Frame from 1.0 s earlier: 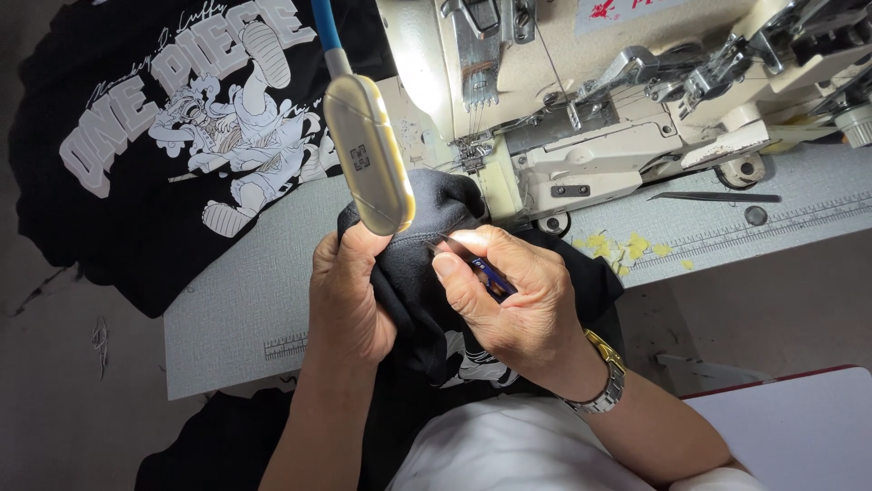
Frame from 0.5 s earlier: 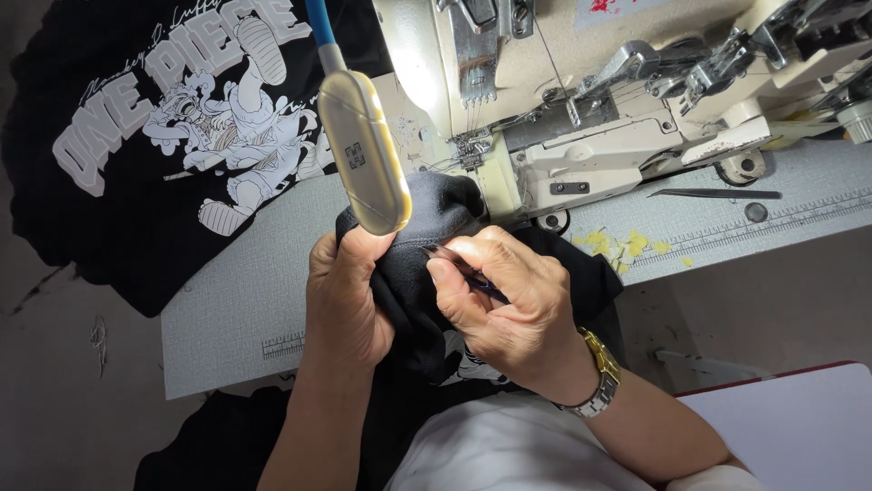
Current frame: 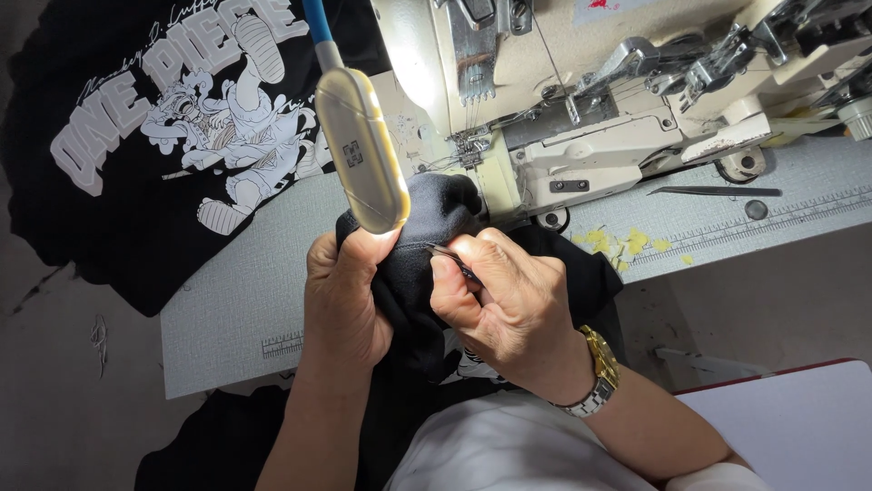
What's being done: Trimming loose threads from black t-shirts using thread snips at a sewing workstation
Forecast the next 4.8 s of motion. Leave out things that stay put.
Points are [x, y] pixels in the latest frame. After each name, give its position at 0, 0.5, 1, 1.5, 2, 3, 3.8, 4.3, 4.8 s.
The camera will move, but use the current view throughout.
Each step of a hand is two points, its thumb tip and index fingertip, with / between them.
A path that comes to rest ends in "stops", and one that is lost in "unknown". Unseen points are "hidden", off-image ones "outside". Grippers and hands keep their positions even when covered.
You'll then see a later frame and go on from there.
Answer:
black t-shirt with white print: [426, 310] [426, 310] [424, 309] [424, 309] [427, 308] [452, 305] [430, 310] stops
blue-handled thread snips: [463, 269] [466, 271] [468, 271] [468, 267] [472, 285] [541, 206] [484, 276] [484, 273] [491, 263]
left hand: [394, 227]/[375, 265] [395, 225]/[391, 250] [393, 224]/[398, 235] [396, 221]/[408, 228] [408, 218]/[412, 230] [417, 230]/[401, 237] [405, 222]/[397, 242] [395, 229]/[385, 247] [395, 228]/[390, 237]
right hand: [443, 260]/[447, 255] [440, 260]/[453, 266] [439, 261]/[472, 282] [441, 253]/[476, 283] [446, 254]/[445, 231] [468, 204]/[521, 240] [450, 281]/[449, 260] [452, 276]/[448, 251] [460, 265]/[456, 256]

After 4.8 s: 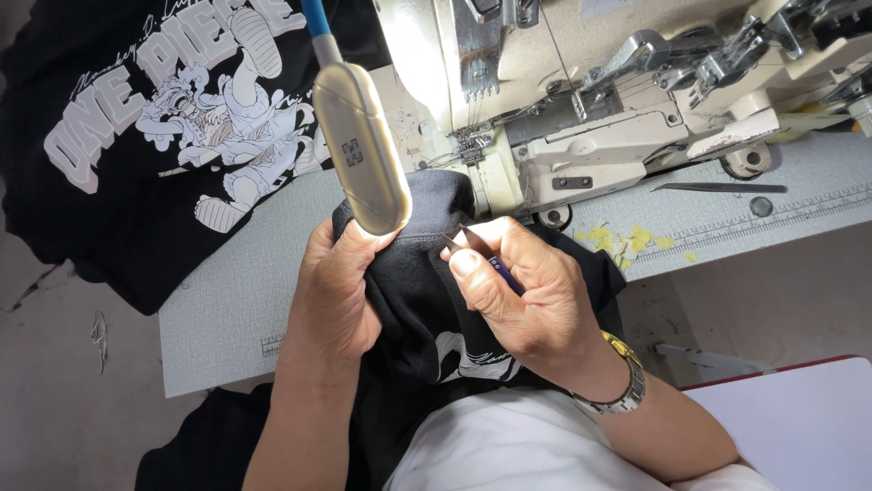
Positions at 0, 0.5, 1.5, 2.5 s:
black t-shirt with white print: [431, 307] [431, 307] [447, 316] [440, 296]
blue-handled thread snips: [493, 261] [489, 270] [569, 254] [512, 201]
left hand: [394, 224]/[389, 234] [401, 221]/[400, 226] [436, 234]/[446, 236] [358, 169]/[383, 184]
right hand: [461, 262]/[457, 253] [452, 273]/[451, 251] [513, 264]/[518, 172] [466, 231]/[478, 230]

